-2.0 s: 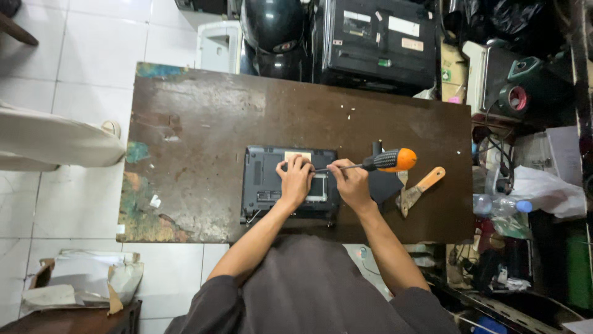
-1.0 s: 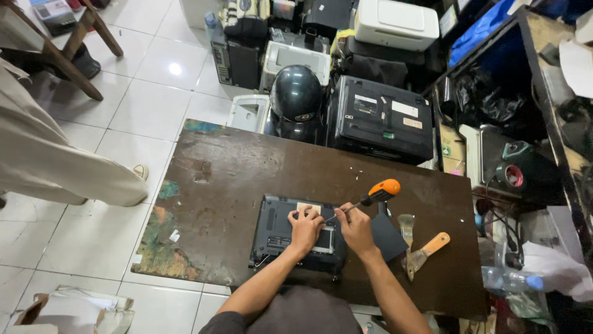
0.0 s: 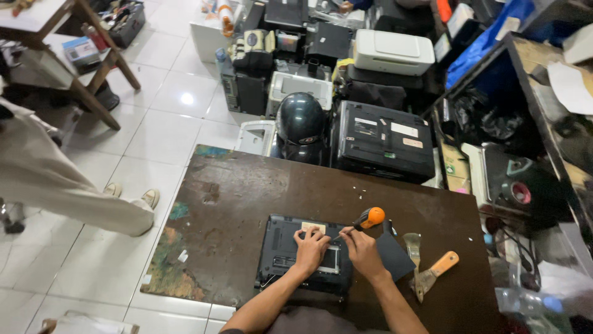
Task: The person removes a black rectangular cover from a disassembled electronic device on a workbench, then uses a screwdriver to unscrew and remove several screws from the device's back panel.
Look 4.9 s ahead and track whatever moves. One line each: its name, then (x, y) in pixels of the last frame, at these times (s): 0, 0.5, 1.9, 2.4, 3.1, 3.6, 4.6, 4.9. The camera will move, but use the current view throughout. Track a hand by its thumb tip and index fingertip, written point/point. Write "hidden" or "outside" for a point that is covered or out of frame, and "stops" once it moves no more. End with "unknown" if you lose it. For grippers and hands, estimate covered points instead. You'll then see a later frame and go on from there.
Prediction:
long screwdriver with orange and black handle: (359, 225) (372, 221) (407, 233) (442, 244) (444, 250) (453, 251) (459, 247) (449, 256)
left hand: (329, 243)/(330, 243) (320, 247)/(326, 239) (327, 243)/(329, 244) (331, 233)/(329, 231) (330, 237)/(326, 233) (335, 238)/(331, 227) (326, 238)/(322, 222) (321, 257)/(324, 234)
right hand: (342, 236)/(342, 234) (350, 234)/(348, 233) (370, 238)/(366, 237) (401, 239)/(398, 237) (403, 243)/(403, 241) (410, 244)/(411, 243) (411, 235)/(413, 234) (402, 245)/(403, 244)

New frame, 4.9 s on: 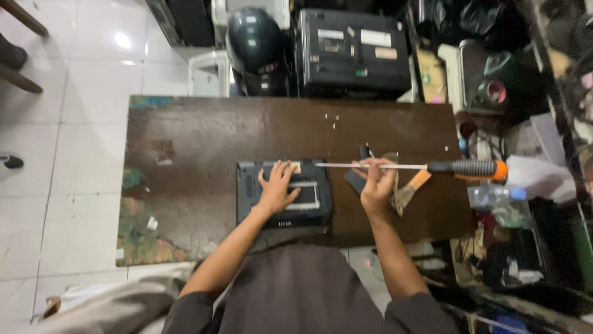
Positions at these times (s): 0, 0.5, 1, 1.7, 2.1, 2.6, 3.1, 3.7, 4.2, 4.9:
long screwdriver with orange and black handle: (424, 167) (387, 158) (387, 160) (387, 165) (389, 168) (388, 169) (402, 183) (384, 195) (382, 197) (376, 206)
left hand: (297, 192)/(295, 168) (298, 185)/(303, 173) (303, 184)/(307, 176) (306, 185)/(305, 176) (304, 185)/(296, 177) (304, 187)/(297, 176) (279, 195)/(283, 186) (279, 218)/(282, 207) (287, 212)/(284, 205) (289, 208)/(290, 208)
right hand: (376, 165)/(378, 163) (348, 166)/(348, 165) (345, 166)/(345, 165) (346, 169)/(345, 168) (346, 170)/(345, 169) (345, 171)/(344, 170) (351, 181)/(352, 179) (338, 199)/(339, 198) (336, 200)/(336, 199) (331, 206)/(331, 204)

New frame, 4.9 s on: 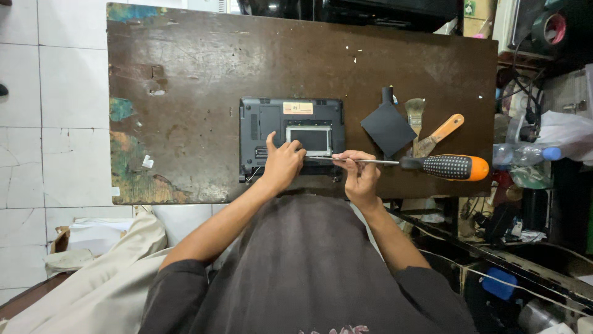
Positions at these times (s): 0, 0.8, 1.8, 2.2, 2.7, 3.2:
long screwdriver with orange and black handle: (403, 163) (446, 166) (428, 185) (418, 186) stops
left hand: (300, 157)/(301, 157) (313, 163)/(311, 160) (316, 158)/(313, 157) stops
right hand: (351, 158)/(350, 157) (390, 172)/(394, 158) (373, 168)/(377, 162) (363, 166)/(370, 166) stops

